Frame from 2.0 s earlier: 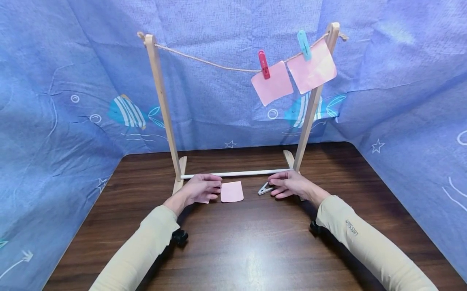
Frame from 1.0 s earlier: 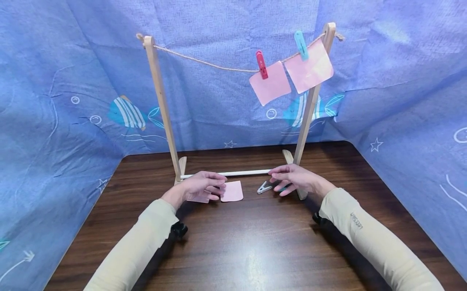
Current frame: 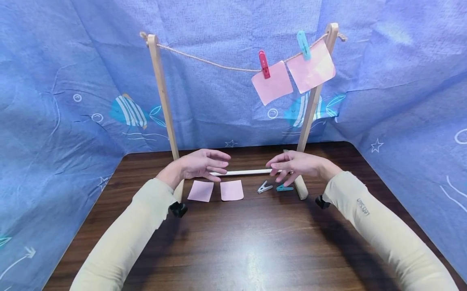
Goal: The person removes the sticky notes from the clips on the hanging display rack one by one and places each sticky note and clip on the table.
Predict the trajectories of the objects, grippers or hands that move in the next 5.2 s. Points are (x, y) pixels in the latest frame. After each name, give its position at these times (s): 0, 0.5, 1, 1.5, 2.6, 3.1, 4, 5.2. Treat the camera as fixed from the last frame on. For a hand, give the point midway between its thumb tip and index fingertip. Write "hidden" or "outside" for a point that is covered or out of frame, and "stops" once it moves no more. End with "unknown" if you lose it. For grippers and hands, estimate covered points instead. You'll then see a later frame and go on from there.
pink sticky note: (272, 84) (272, 84) (272, 84) (272, 84) (272, 84) (271, 87) (263, 90) (256, 91)
red clothespin: (264, 65) (264, 65) (264, 65) (264, 65) (264, 65) (264, 65) (264, 65) (255, 67)
left hand: (227, 162) (231, 151) (235, 135) (237, 111) (259, 88) (266, 89) (255, 89) (249, 90)
right hand: (271, 167) (270, 156) (268, 144) (274, 119) (283, 69) (283, 61) (278, 55) (267, 52)

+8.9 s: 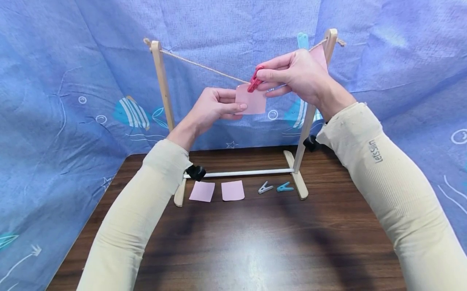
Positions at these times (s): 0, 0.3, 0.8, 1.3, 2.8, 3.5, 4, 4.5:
pink sticky note: (250, 99) (251, 101) (251, 100) (250, 99) (252, 100) (247, 117) (242, 147) (218, 174)
red clothespin: (255, 79) (256, 80) (256, 82) (255, 80) (262, 68) (262, 86) (265, 118) (281, 150)
left hand: (247, 100) (247, 100) (247, 99) (247, 98) (247, 99) (241, 116) (232, 144) (209, 172)
right hand: (257, 71) (257, 71) (257, 69) (257, 66) (269, 55) (270, 75) (275, 113) (291, 152)

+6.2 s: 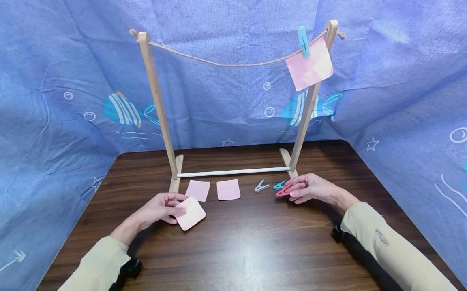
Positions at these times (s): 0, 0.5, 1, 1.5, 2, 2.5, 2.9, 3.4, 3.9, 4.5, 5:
pink sticky note: (189, 213) (191, 214) (193, 212) (192, 218) (197, 220) stops
red clothespin: (285, 191) (284, 196) (284, 196) (283, 197) (282, 198) stops
left hand: (186, 207) (187, 210) (187, 209) (188, 210) (184, 200) (181, 197) (182, 197) (182, 197) (184, 194) (184, 190) (194, 184)
right hand: (290, 192) (289, 196) (290, 196) (290, 198) (289, 198) (289, 197) (291, 193) (291, 189) (292, 178) (291, 172) (291, 168)

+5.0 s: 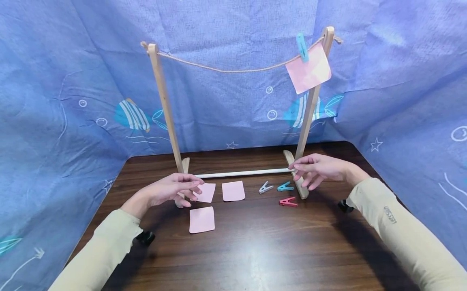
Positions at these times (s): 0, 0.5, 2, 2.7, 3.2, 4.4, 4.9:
pink sticky note: (308, 70) (308, 70) (308, 70) (308, 70) (304, 73) (292, 79) (294, 84)
light blue clothespin: (302, 48) (302, 48) (302, 48) (302, 48) (302, 48) (298, 54) (301, 61)
left hand: (200, 185) (216, 165) (266, 93) (294, 80) (298, 78) (285, 83) (289, 86)
right hand: (294, 168) (293, 154) (311, 42) (318, 37) (317, 36) (299, 44) (301, 58)

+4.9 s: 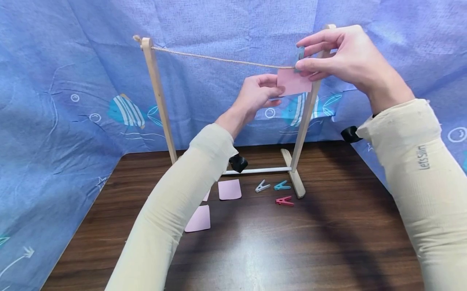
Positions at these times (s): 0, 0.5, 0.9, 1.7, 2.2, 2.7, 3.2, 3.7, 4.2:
pink sticky note: (293, 82) (296, 84) (295, 83) (292, 83) (293, 82) (293, 83) (295, 82) (293, 84) (280, 94)
light blue clothespin: (300, 58) (303, 62) (305, 62) (305, 62) (305, 63) (306, 62) (308, 58) (311, 63) (307, 77)
left hand: (287, 84) (290, 90) (289, 90) (285, 88) (285, 88) (285, 88) (286, 88) (284, 89) (270, 98)
right hand: (301, 55) (310, 62) (313, 64) (317, 61) (319, 61) (318, 63) (321, 58) (323, 63) (320, 76)

